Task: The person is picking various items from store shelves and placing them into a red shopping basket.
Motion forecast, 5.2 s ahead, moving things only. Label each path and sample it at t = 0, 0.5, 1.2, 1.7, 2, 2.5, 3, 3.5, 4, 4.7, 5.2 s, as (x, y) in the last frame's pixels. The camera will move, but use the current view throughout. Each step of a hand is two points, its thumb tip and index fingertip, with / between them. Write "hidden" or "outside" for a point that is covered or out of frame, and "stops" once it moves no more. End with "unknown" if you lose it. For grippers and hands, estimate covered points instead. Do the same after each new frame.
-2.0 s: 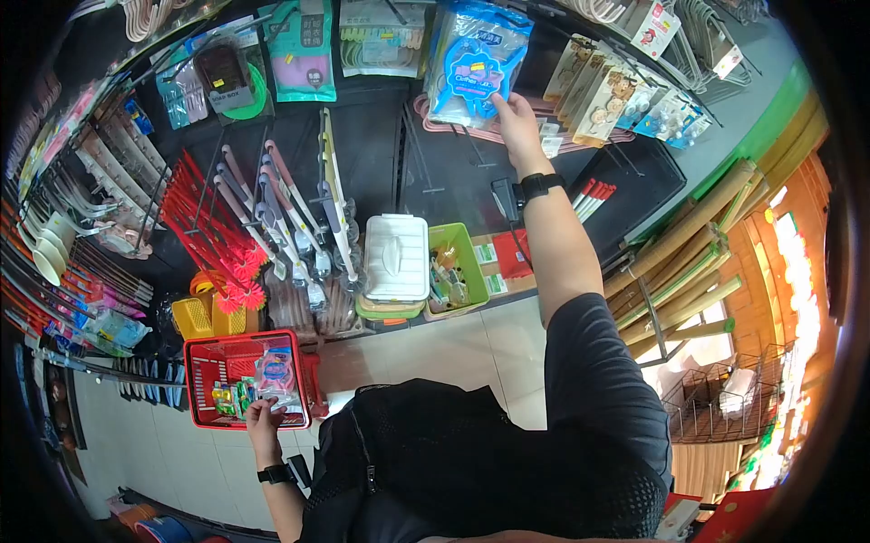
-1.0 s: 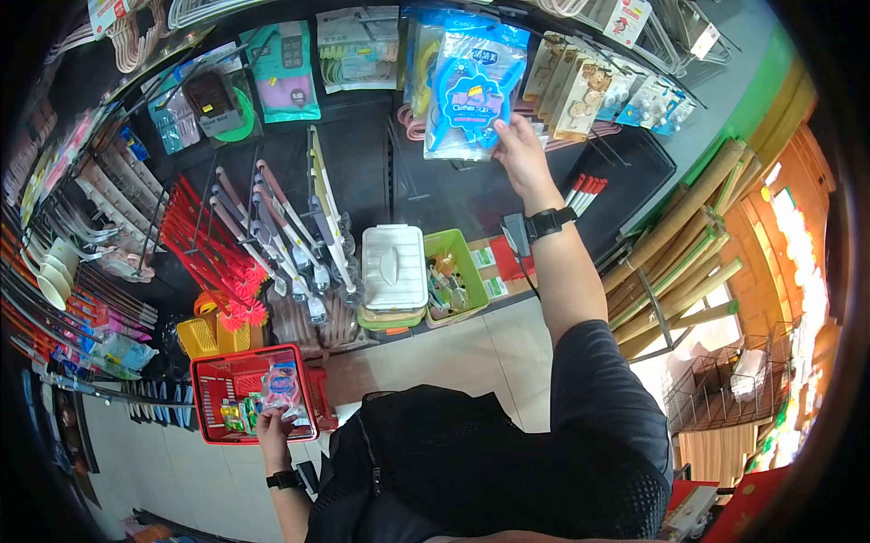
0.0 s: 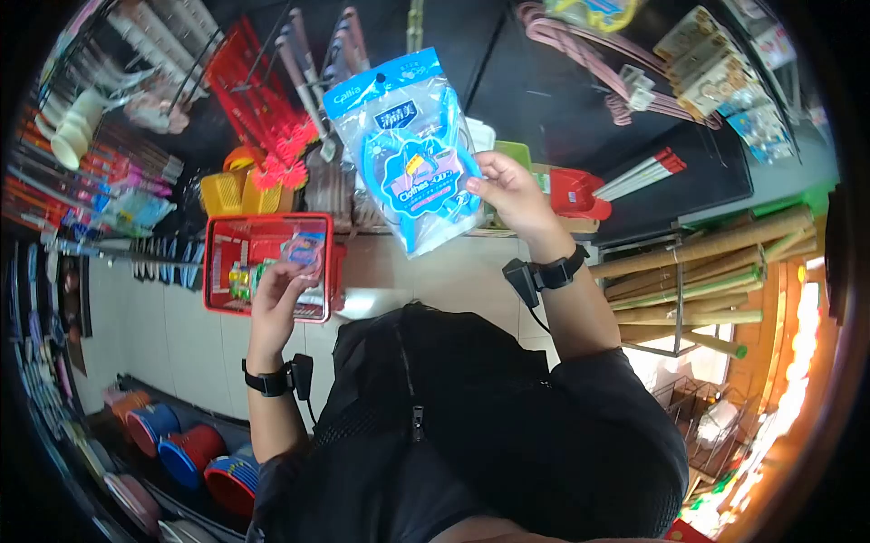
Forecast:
pack of blue clothes clips: (408, 155) (260, 215) (245, 257) (297, 273) (303, 273) stops
left hand: (298, 275)/(301, 265) (257, 258)/(248, 243) (235, 268)/(231, 262) (289, 275)/(284, 269) (297, 278)/(290, 274) (296, 283)/(290, 278) (262, 284)/(266, 282) (210, 292)/(216, 293) (218, 293)/(220, 296) (274, 302)/(280, 306) (275, 315)/(282, 319)
right hand: (468, 179)/(462, 165) (317, 229)/(314, 209) (314, 251)/(320, 244) (379, 325)/(384, 320) (389, 336)/(397, 329) (404, 335)/(410, 328) (380, 325)/(385, 316) (368, 307)/(375, 294) (412, 262)/(415, 250) (615, 139)/(611, 133) (640, 21)/(640, 17)

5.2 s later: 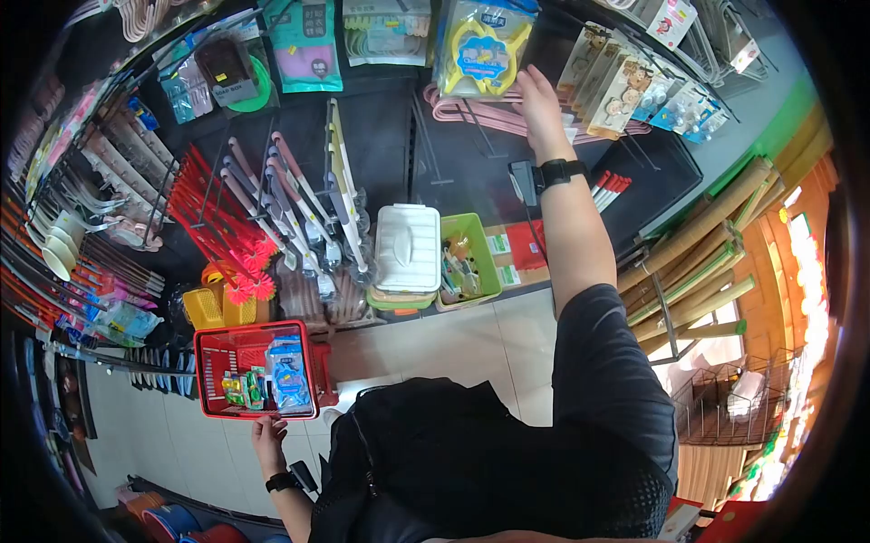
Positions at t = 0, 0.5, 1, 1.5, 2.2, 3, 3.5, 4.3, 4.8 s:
pack of yellow clothes clips: (484, 49) (483, 49) (496, 60) (511, 74) (510, 91) (277, 305) (212, 338) (242, 366) (283, 368)
left hand: (264, 413)/(271, 416) (270, 416)/(276, 418) (271, 413)/(277, 416) (274, 411)/(279, 414) (276, 408)/(282, 411) (260, 374)/(261, 364) (217, 372)/(214, 361) (237, 380)/(236, 380) (275, 378)/(273, 378)
right hand: (522, 69)/(526, 63) (503, 66)/(507, 65) (527, 71)/(517, 65) (547, 88)/(534, 79) (549, 108)/(534, 94) (329, 304)/(324, 294) (244, 348)/(247, 335) (324, 368)/(333, 358) (367, 384)/(376, 374)

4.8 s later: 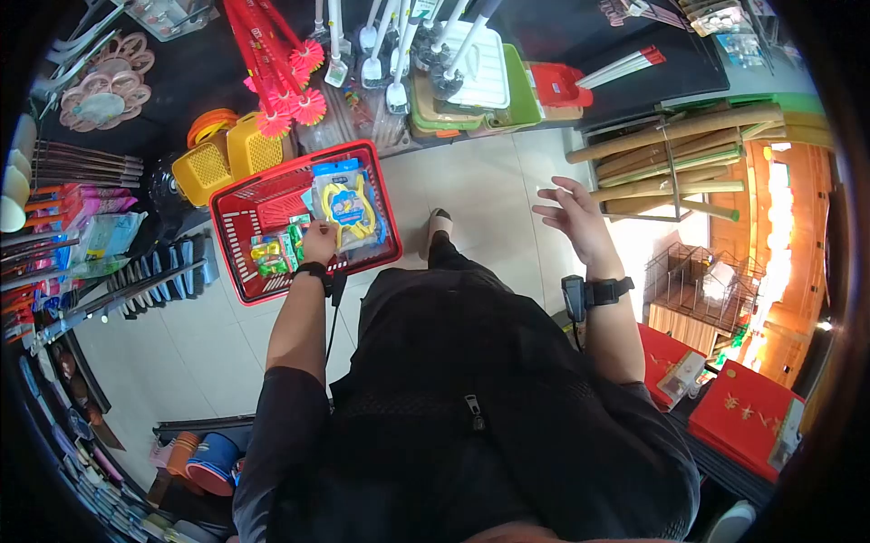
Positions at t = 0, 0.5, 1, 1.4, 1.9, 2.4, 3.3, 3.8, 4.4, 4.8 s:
left hand: (335, 222)/(329, 224) (341, 215)/(332, 214) (334, 228)/(324, 223) (302, 257)/(302, 255) (276, 269)/(281, 270) (328, 213)/(334, 218) (390, 227)/(389, 231) (404, 217)/(403, 219) stops
right hand: (562, 188)/(554, 178) (559, 186)/(552, 177) (551, 187)/(543, 177) (535, 187)/(526, 175) (540, 152)/(531, 140) (615, 93)/(610, 85) outside outside outside (701, 1)/outside

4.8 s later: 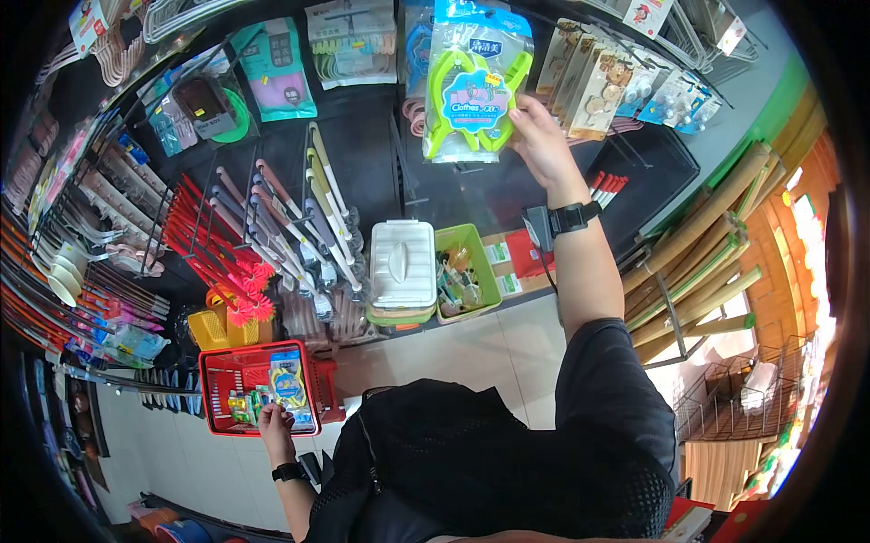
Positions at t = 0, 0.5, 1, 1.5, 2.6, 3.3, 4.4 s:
pack of green clothes clips: (476, 87) (442, 163) (338, 291) (297, 349) (224, 391) (281, 392) (287, 385)
left hand: (274, 402)/(274, 404) (277, 395)/(278, 398) (289, 374)/(288, 358) (292, 390)/(286, 376) (225, 408)/(223, 407) (277, 401)/(273, 401) (278, 387)/(271, 384)
right hand: (513, 106)/(504, 97) (486, 180)/(476, 166) (383, 300)/(377, 286) (338, 359)/(332, 342) (326, 406)/(327, 393) (359, 425)/(367, 414) unknown

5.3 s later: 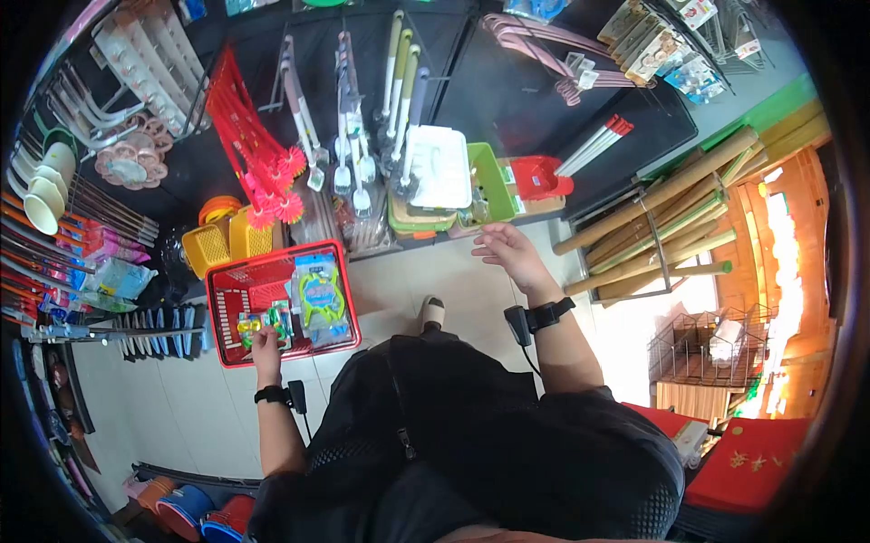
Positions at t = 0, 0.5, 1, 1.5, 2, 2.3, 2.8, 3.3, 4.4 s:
pack of blue clothes clips: (536, 5) (536, 5) (536, 5) outside outside (564, 1) (584, 19) (583, 58) (359, 243)
left hand: (271, 326)/(273, 326) (308, 298)/(309, 297) (336, 321)/(337, 320) (341, 318)/(342, 317) (346, 305)/(348, 307) (349, 306)/(351, 308) (355, 299)/(355, 301) (359, 278)/(362, 282) (348, 306)/(328, 285)
right hand: (487, 235)/(483, 226) (573, 143)/(568, 140) (582, 26)/(577, 21) (558, 2)/outside (575, 16)/(570, 10) (586, 28)/(580, 20) (611, 51)/(603, 41) (613, 91)/(605, 77) (411, 268)/(398, 251)

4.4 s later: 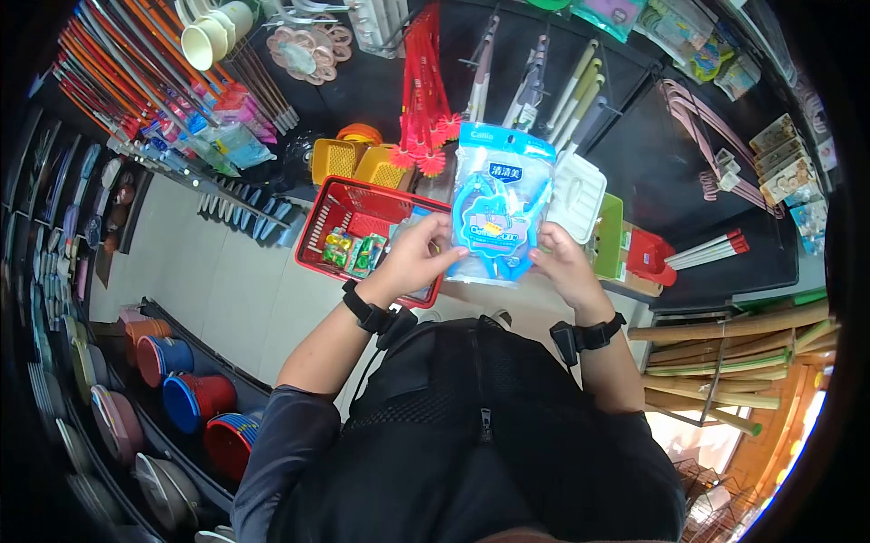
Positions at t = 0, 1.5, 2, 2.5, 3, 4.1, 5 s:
pack of blue clothes clips: (499, 206) (421, 247) stops
left hand: (463, 251)/(455, 225) (407, 251)/(398, 245) (406, 252)/(392, 244) (390, 283)/(381, 284) (389, 283)/(380, 286) (394, 275)/(391, 282) (398, 275)/(393, 284)
right hand: (532, 248)/(527, 230) (605, 312)/(604, 306) (602, 315)/(604, 308) (590, 306)/(593, 298) (587, 298)/(589, 289) (596, 306)/(597, 297) (603, 310)/(602, 300)

